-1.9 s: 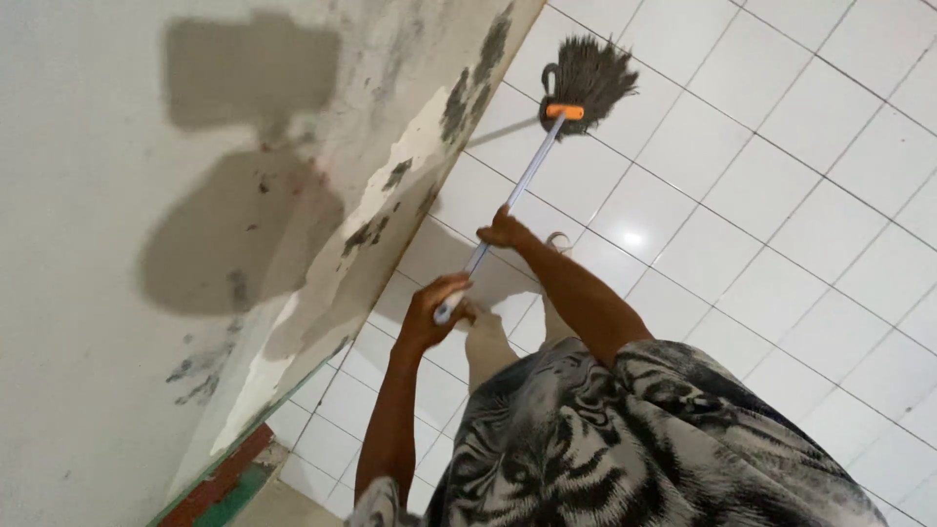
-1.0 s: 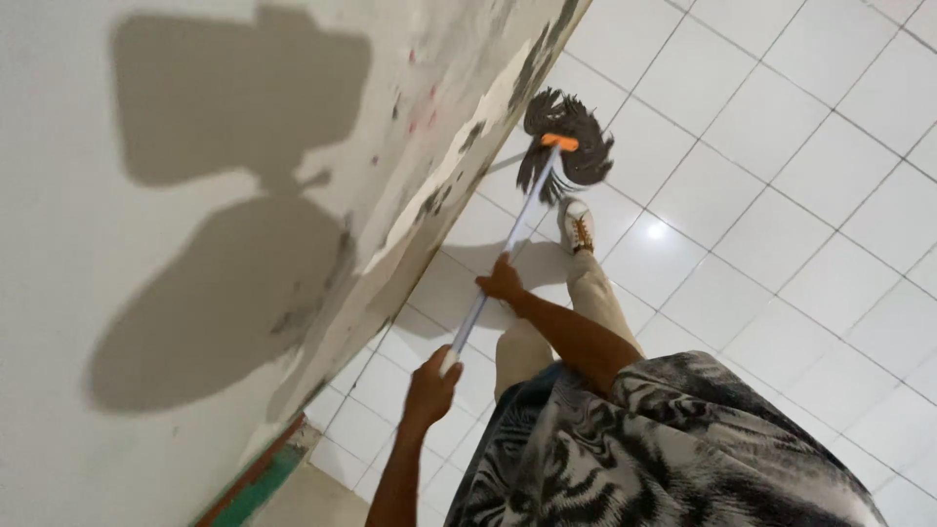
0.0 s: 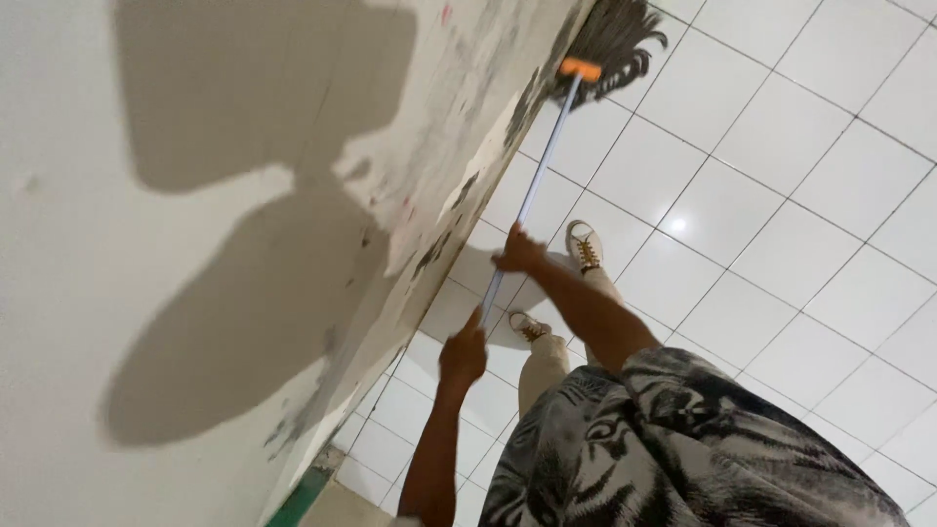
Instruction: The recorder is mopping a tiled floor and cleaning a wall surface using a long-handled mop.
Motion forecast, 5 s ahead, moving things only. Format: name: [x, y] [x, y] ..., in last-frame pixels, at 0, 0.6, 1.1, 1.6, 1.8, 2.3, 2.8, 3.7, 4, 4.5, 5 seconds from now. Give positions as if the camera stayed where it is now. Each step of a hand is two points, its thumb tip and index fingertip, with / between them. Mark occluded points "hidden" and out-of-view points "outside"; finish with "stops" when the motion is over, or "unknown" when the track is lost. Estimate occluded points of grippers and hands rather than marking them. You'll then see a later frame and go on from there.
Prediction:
string mop with long blue handle: [539, 174] [479, 288] [600, 90] [574, 116] [523, 192] [485, 271] [602, 66] [458, 316] [490, 252] [626, 29] [516, 182]
left hand: [480, 330]/[478, 306] [434, 461]/[428, 437] [552, 246]/[543, 218] [509, 268]/[506, 236] [453, 368]/[447, 339] [437, 428]/[431, 399] [548, 199]/[547, 170] [395, 481]/[388, 448] [434, 403]/[428, 371] [545, 194]/[542, 168] [441, 326]/[441, 306]
right hand: [490, 258]/[520, 218] [446, 361]/[470, 318] [542, 190]/[574, 158] [508, 221]/[537, 184] [457, 310]/[479, 271] [439, 359]/[458, 321] [544, 162]/[568, 143] [414, 420]/[423, 383] [442, 343]/[456, 308] [564, 146]/[568, 130] [443, 305]/[462, 280]

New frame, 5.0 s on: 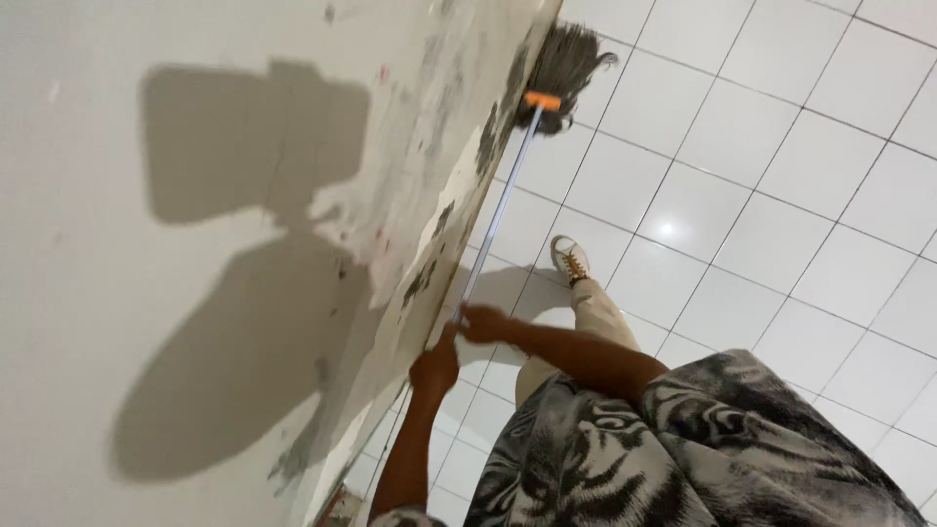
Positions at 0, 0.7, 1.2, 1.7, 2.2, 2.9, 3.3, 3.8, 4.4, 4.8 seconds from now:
string mop with long blue handle: [504, 199] [508, 208] [553, 78] [473, 283] [504, 208] [586, 90] [515, 279] [570, 200] [746, 61] [742, 175]
left hand: [451, 340]/[449, 322] [467, 339]/[467, 315] [501, 234]/[498, 209] [429, 455]/[418, 423] [465, 351]/[459, 319] [533, 226]/[530, 192] [446, 445]/[441, 405] [510, 326]/[508, 289] [737, 200]/[717, 185] [720, 304]/[735, 274]
right hand: [450, 322]/[465, 297] [464, 316]/[474, 295] [499, 199]/[513, 187] [434, 420]/[441, 387] [468, 320]/[470, 303] [525, 191]/[541, 191] [454, 395]/[464, 389] [505, 286]/[509, 288] [703, 171]/[718, 141] [748, 344]/[751, 306]

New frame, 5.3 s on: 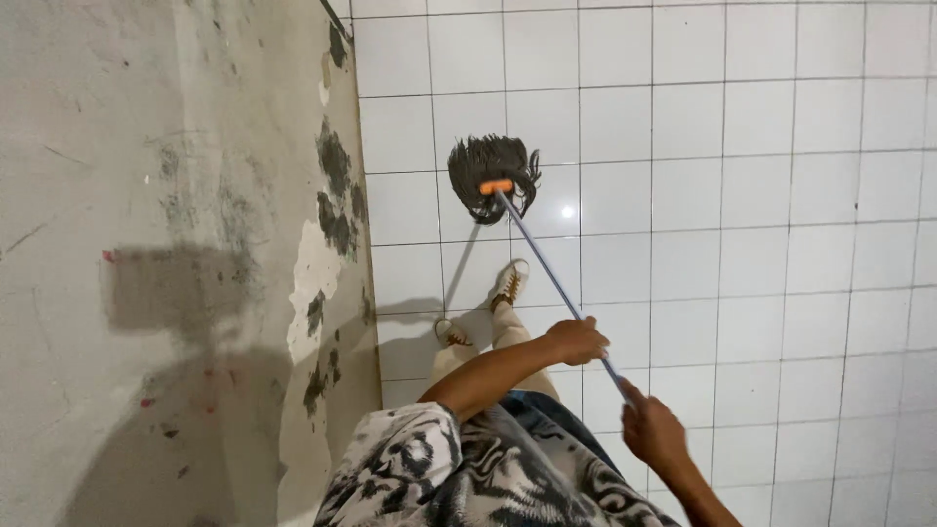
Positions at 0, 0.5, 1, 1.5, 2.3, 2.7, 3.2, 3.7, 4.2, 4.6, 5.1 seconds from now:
string mop with long blue handle: [546, 269] [520, 94] [639, 249] [616, 123] outside [580, 164] outside outside [473, 17] outside outside
left hand: [603, 358]/[607, 349] [554, 191]/[569, 162] [701, 365]/[705, 362] [638, 225]/[652, 223] [569, 122]/[604, 101] [621, 267]/[639, 265] [540, 85]/[559, 64] [533, 89]/[535, 91] [542, 111]/[551, 108] outside [455, 69]/[474, 55]
right hand: [625, 409]/[621, 373] [577, 201]/[566, 179] [744, 405]/[735, 369] [657, 236]/[659, 219] [614, 147]/[609, 110] [654, 318]/[651, 283] [565, 85]/[556, 41] [559, 115]/[541, 65] [561, 104]/[552, 84] outside [518, 85]/[485, 47]

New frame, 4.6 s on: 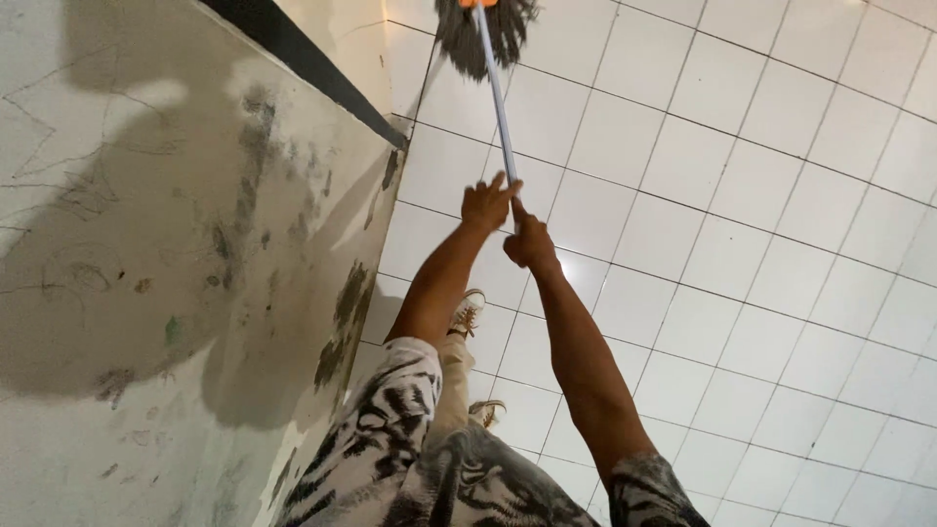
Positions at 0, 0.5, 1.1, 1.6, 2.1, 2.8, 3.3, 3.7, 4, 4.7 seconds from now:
string mop with long blue handle: [499, 110] [476, 202] [478, 314] [496, 162] [527, 156] [567, 459] [494, 339] [486, 385] [501, 469] [419, 360]
left hand: [504, 203]/[522, 179] [501, 300]/[523, 289] [524, 394]/[526, 385] [522, 238]/[533, 218] [525, 261]/[555, 239] outside [526, 415]/[532, 401] [531, 477]/[536, 475] outside [446, 423]/[453, 413]
right hand: [515, 235]/[515, 191] [554, 386]/[536, 333] [568, 466]/[563, 430] [543, 286]/[545, 257] [557, 280]/[557, 257] outside [536, 455]/[531, 436] outside/[554, 523] outside [439, 517]/[443, 472]

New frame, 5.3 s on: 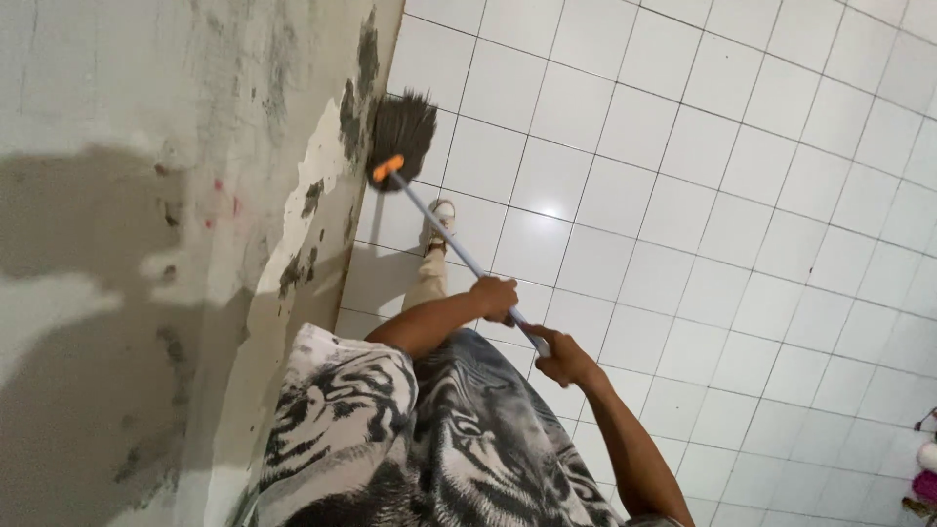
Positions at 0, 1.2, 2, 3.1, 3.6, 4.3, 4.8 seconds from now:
string mop with long blue handle: [444, 233] [415, 132] [408, 198] [424, 112] [465, 304] [501, 291] [516, 255]
left hand: [511, 328]/[503, 310] [436, 212]/[445, 205] [443, 304]/[445, 300] [428, 208]/[445, 187] [474, 416]/[493, 398] [484, 374]/[502, 358] [504, 367]/[523, 346]
right hand: [546, 363]/[528, 323] [433, 250]/[440, 234] [459, 353]/[445, 355] [436, 228]/[439, 215] [489, 474]/[495, 450] [492, 412]/[496, 397] [507, 408]/[515, 386]

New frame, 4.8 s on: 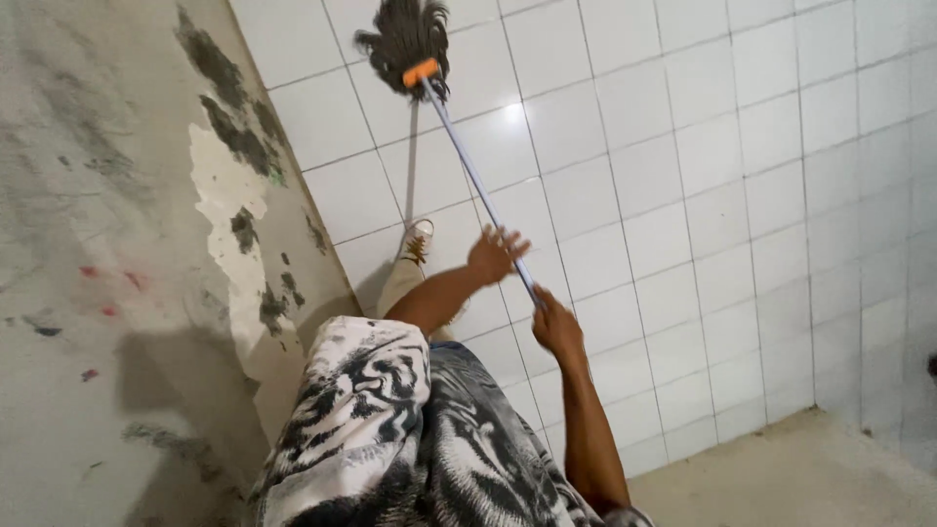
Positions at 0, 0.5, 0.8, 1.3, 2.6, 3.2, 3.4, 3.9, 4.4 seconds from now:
string mop with long blue handle: [464, 160] [540, 323] [526, 233] [529, 208] [381, 120] [504, 317] [520, 345] [472, 202] [491, 276]
left hand: [520, 273]/[528, 243] [569, 432]/[577, 411] [544, 326]/[554, 305] [552, 324]/[562, 302] [434, 190]/[433, 179] [574, 408]/[576, 395] [584, 444]/[579, 425] [511, 286]/[515, 261] [549, 387]/[560, 368]
right hand: [538, 308]/[535, 284] [593, 485]/[598, 463] [562, 365]/[563, 348] [566, 362]/[569, 346] [455, 242]/[449, 212] [597, 471]/[598, 441] [599, 509]/[601, 484] [522, 311]/[521, 296] [575, 432]/[573, 408]

